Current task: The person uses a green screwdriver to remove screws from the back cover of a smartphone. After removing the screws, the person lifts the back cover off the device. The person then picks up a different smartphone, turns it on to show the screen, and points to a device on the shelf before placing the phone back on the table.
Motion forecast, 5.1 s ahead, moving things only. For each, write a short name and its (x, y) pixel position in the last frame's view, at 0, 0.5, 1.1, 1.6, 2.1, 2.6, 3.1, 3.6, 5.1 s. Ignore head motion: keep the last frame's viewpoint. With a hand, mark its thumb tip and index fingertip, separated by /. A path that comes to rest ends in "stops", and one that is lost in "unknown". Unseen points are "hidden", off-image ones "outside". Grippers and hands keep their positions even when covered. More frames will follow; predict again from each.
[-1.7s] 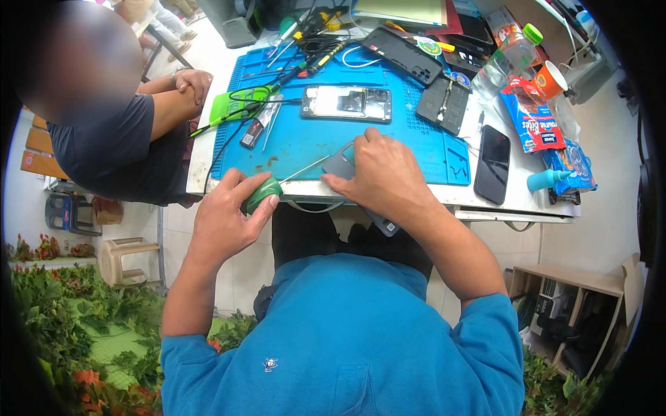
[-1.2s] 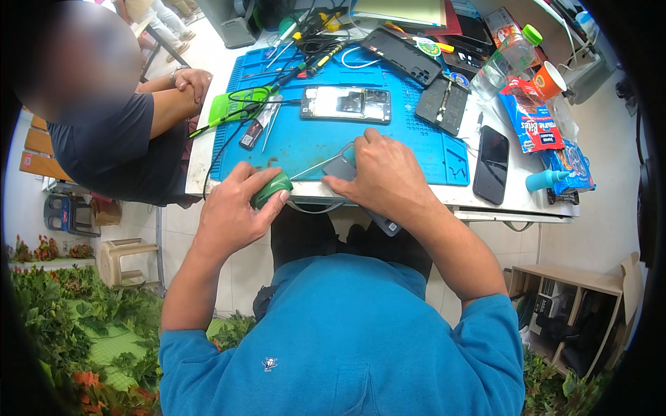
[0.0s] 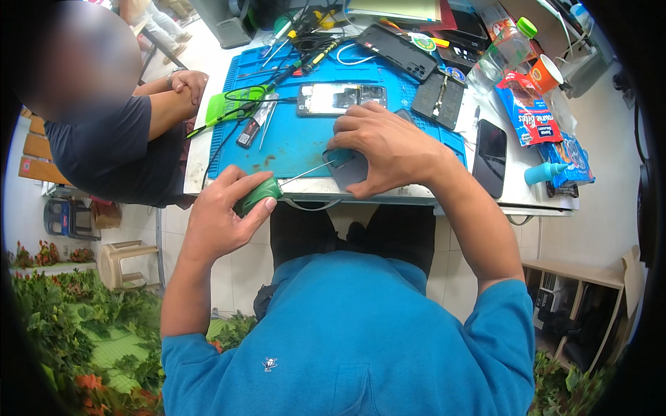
green screwdriver-like tool: (266, 190) (279, 201) (277, 200) (271, 207) (273, 203) (275, 202) (281, 197) (284, 193) (282, 189)
gray phone back cover: (357, 166) (373, 146) stops
left hand: (271, 202)/(266, 175) (284, 212)/(279, 188) (283, 211)/(278, 189) (276, 217)/(271, 194) (279, 213)/(274, 190) (281, 212)/(275, 188) (285, 208)/(281, 183) (289, 203)/(284, 181) (287, 201)/(281, 177)
right hand: (354, 186)/(339, 147) (348, 201)/(349, 177) (346, 194)/(345, 176) stops

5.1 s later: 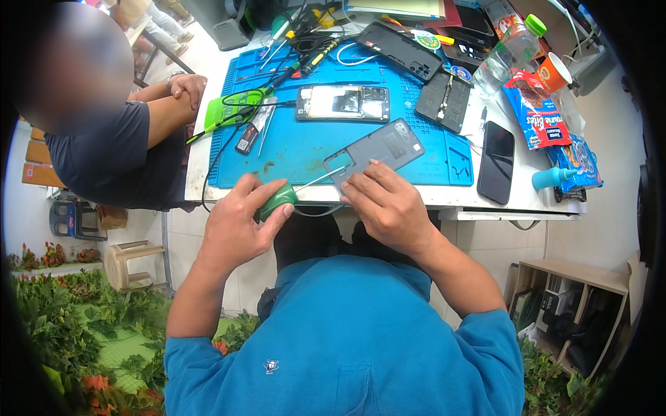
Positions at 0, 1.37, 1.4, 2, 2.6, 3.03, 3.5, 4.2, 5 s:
green screwdriver-like tool: (282, 197) (267, 198) (266, 198) (260, 180) (260, 186) (265, 185) (267, 182) (272, 179) (279, 176)
left hand: (287, 209)/(282, 184) (273, 210)/(265, 186) (273, 209)/(265, 185) (265, 191)/(256, 169) (265, 197)/(259, 173) (271, 195)/(266, 172) (271, 193)/(267, 168) (278, 190)/(271, 168) (284, 185)/(278, 163)

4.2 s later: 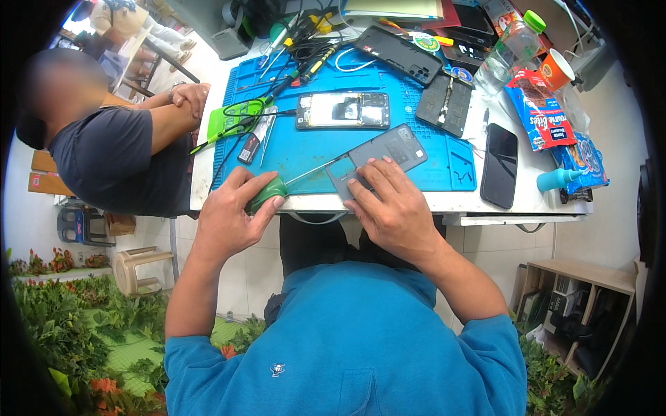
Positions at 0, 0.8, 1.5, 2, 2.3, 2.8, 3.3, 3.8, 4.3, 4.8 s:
green screwdriver-like tool: (274, 188) (281, 186) (284, 187) (287, 187) (289, 189) (292, 194) (288, 198) (288, 199) (290, 199) (284, 196)
left hand: (280, 200)/(273, 177) (286, 195)/(280, 172) (289, 198)/(283, 176) (292, 200)/(285, 177) (294, 201)/(288, 177) (297, 207)/(290, 182) (294, 212)/(287, 187) (293, 212)/(286, 187) (295, 212)/(289, 187) (290, 208)/(284, 183)
right hand: (351, 203)/(355, 185) (352, 204)/(355, 183) (353, 203)/(355, 184) (353, 204)/(355, 184) (353, 205)/(356, 185) (355, 204)/(362, 189) (354, 204)/(364, 191) (354, 204)/(365, 190) (357, 203)/(369, 186) (356, 203)/(370, 186)

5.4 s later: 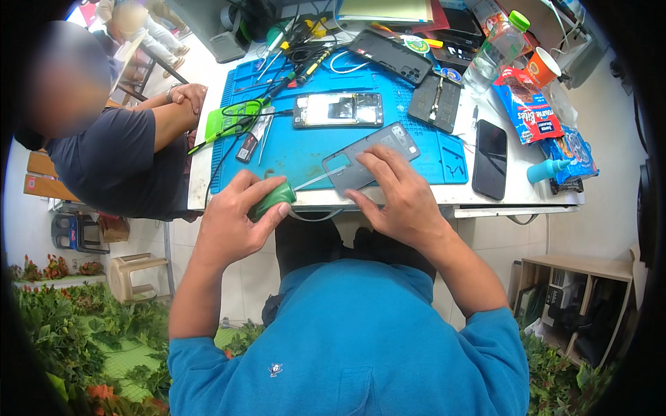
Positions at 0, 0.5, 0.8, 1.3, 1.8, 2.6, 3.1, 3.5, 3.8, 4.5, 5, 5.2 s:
green screwdriver-like tool: (281, 194) (295, 266) (240, 237) (262, 198) (254, 200) (254, 201) (277, 204) (285, 200) (284, 195) (284, 197) (278, 194) (273, 198)
left hand: (284, 209)/(281, 181) (286, 287)/(304, 249) (235, 254)/(247, 222) (265, 211)/(262, 183) (257, 212)/(252, 185) (256, 215)/(252, 187) (278, 217)/(276, 191) (287, 213)/(284, 186) (286, 208)/(282, 182) (286, 210)/(283, 184) (280, 207)/(276, 180) (273, 211)/(271, 184)
right hand: (353, 191)/(365, 173) (378, 289)/(391, 286) (422, 290)/(434, 290) (452, 176)/(456, 178) (459, 164)/(452, 147) (462, 158)/(457, 149) (356, 201)/(357, 184) (354, 196)/(355, 184) stops

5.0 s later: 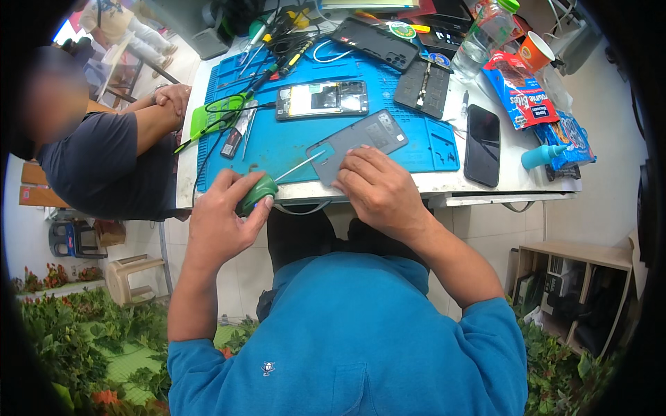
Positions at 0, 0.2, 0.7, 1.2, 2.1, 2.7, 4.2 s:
green screwdriver-like tool: (263, 188) (258, 193) (263, 193) (258, 187) (265, 177) (271, 172) (258, 169)
left hand: (266, 202)/(260, 174) (259, 206)/(255, 179) (261, 206)/(259, 178) (260, 201)/(258, 173) (267, 191)/(263, 163) (272, 183)/(269, 158) (259, 181)/(257, 156)

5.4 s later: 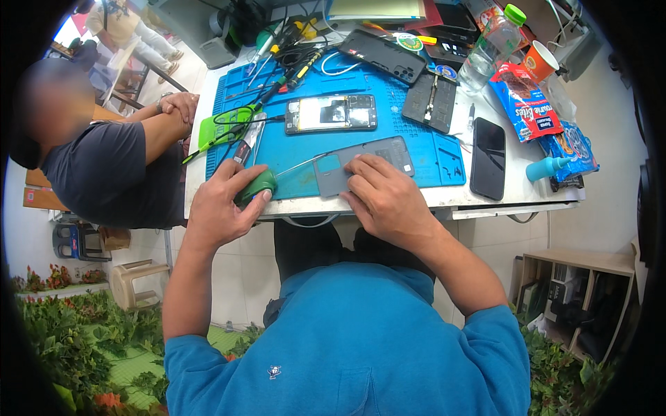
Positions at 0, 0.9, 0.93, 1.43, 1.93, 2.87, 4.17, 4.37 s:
green screwdriver-like tool: (263, 182) (259, 189) (259, 189) (258, 194) (259, 205) (261, 203) (268, 204) (268, 205)
gray phone back cover: (361, 157) (357, 169) (357, 169) (354, 182) (348, 199) (345, 200) (337, 203) (338, 203)
left hand: (264, 195)/(263, 169) (262, 199)/(259, 174) (262, 200)/(259, 175) (259, 207)/(256, 183) (261, 218)/(257, 191) (264, 217)/(260, 190) stops
right hand: (350, 195)/(353, 183) (370, 190)/(369, 157) (370, 190)/(369, 155) (358, 203)/(363, 158) (346, 224)/(359, 182) (341, 224)/(359, 187) (331, 228)/(359, 198) (331, 228)/(359, 198)

